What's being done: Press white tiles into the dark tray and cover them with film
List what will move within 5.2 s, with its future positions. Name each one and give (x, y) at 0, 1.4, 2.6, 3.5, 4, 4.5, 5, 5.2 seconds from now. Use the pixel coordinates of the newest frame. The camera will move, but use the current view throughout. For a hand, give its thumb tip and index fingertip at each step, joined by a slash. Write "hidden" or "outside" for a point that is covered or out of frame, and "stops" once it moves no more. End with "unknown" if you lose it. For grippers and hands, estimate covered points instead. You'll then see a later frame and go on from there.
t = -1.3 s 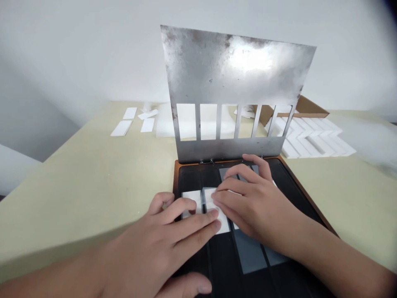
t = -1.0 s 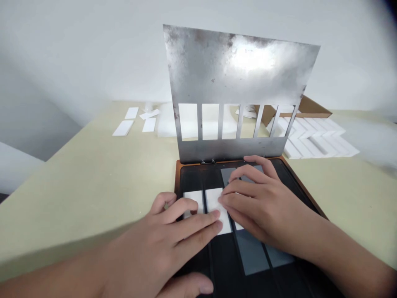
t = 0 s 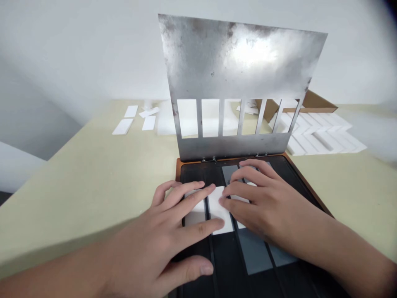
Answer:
left hand: (201, 257)/(222, 225) (208, 264)/(224, 226) (218, 258)/(243, 224) (233, 270)/(244, 237) (233, 270)/(243, 238) (237, 280)/(251, 245) (237, 288)/(250, 245) (236, 288)/(251, 245)
right hand: (235, 202)/(225, 206) (231, 204)/(227, 211) (258, 230)/(242, 185) (256, 224)/(241, 192) stops

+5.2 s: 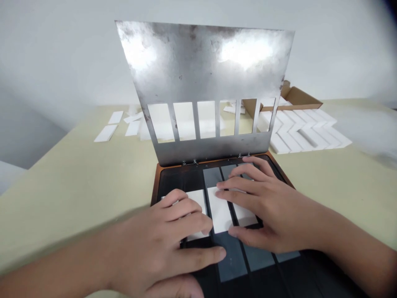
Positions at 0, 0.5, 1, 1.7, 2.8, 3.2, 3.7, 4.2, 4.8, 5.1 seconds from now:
left hand: outside/(224, 253) outside/(223, 255) outside/(221, 253) outside/(222, 248) (208, 275)/(227, 235) (208, 271)/(224, 224) (211, 282)/(222, 251) (214, 269)/(223, 235) (205, 261)/(220, 223) (202, 246)/(217, 216)
right hand: (231, 231)/(218, 198) (232, 230)/(218, 198) (232, 229)/(217, 195) (233, 232)/(217, 197) (228, 211)/(218, 199) (225, 239)/(217, 196) (228, 218)/(218, 198) (227, 229)/(218, 197) (226, 218)/(218, 200) (226, 213)/(220, 200)

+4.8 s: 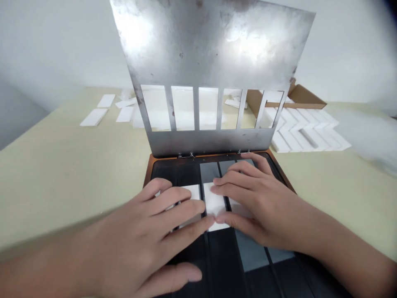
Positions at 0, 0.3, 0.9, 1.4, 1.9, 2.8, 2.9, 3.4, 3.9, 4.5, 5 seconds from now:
left hand: (197, 262)/(214, 222) (194, 246)/(212, 214) (205, 267)/(222, 233) (193, 244)/(216, 216) (193, 246)/(214, 213) (202, 266)/(224, 226) (202, 270)/(227, 226) (201, 264)/(222, 226) (195, 260)/(221, 223) (196, 264)/(222, 223) (195, 266)/(222, 225)
right hand: (221, 216)/(214, 197) (221, 211)/(216, 197) (233, 197)/(216, 197) (214, 237)/(217, 199) (219, 208)/(217, 199) (221, 189)/(214, 181) (222, 190)/(218, 188) (222, 200)/(218, 203) (221, 201)/(222, 207) (221, 201)/(218, 203) (221, 202)/(216, 204)

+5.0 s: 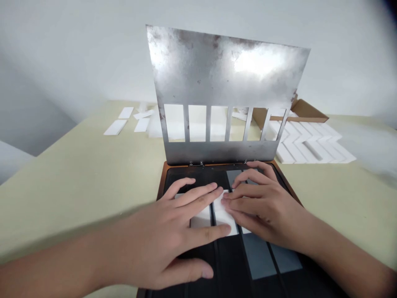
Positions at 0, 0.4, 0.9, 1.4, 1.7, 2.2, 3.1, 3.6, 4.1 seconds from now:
left hand: (207, 269)/(231, 230) (208, 269)/(231, 228) (207, 268)/(231, 230) (207, 269)/(231, 230) (207, 271)/(231, 230) (206, 264)/(231, 229) (237, 231)/(237, 223) (239, 228)/(236, 209) (245, 254)/(248, 235)
right hand: (230, 208)/(226, 210) (230, 210)/(226, 212) (230, 210)/(225, 212) (230, 211)/(225, 211) (231, 212)/(227, 214) (231, 226)/(231, 228) (263, 184)/(257, 173) (260, 196)/(253, 177) (258, 231)/(247, 184)

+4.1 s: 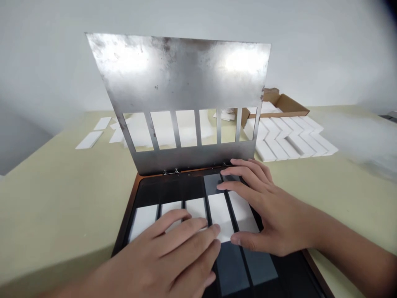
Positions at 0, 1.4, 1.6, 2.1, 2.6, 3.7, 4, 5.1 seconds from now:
left hand: (214, 272)/(221, 248) (210, 289)/(223, 270) (211, 287)/(224, 266) (215, 297)/(224, 270) (220, 296)/(225, 263) (221, 284)/(231, 244) (214, 271)/(226, 239) (224, 295)/(224, 245)
right hand: (234, 242)/(222, 191) (234, 244)/(223, 194) (235, 242)/(224, 195) (234, 244)/(221, 206) (234, 267)/(223, 213) (233, 218)/(214, 202) (236, 221)/(214, 203) (227, 224)/(214, 204)

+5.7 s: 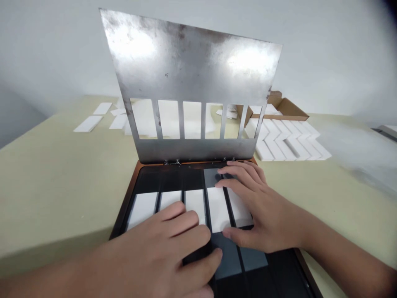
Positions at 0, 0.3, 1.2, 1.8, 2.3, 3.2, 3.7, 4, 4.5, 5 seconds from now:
left hand: (215, 288)/(214, 258) (214, 289)/(212, 257) (218, 297)/(213, 256) outside/(212, 256) outside/(215, 256) (217, 295)/(214, 256) outside/(212, 258) (218, 296)/(215, 256) (216, 296)/(222, 264) (214, 284)/(219, 240)
right hand: (227, 234)/(220, 191) (227, 233)/(218, 192) (227, 233)/(219, 191) (227, 234)/(220, 191) (227, 234)/(220, 191) (227, 234)/(221, 192) (227, 234)/(221, 192) (226, 230)/(219, 191) (225, 228)/(220, 191) (227, 259)/(219, 192)

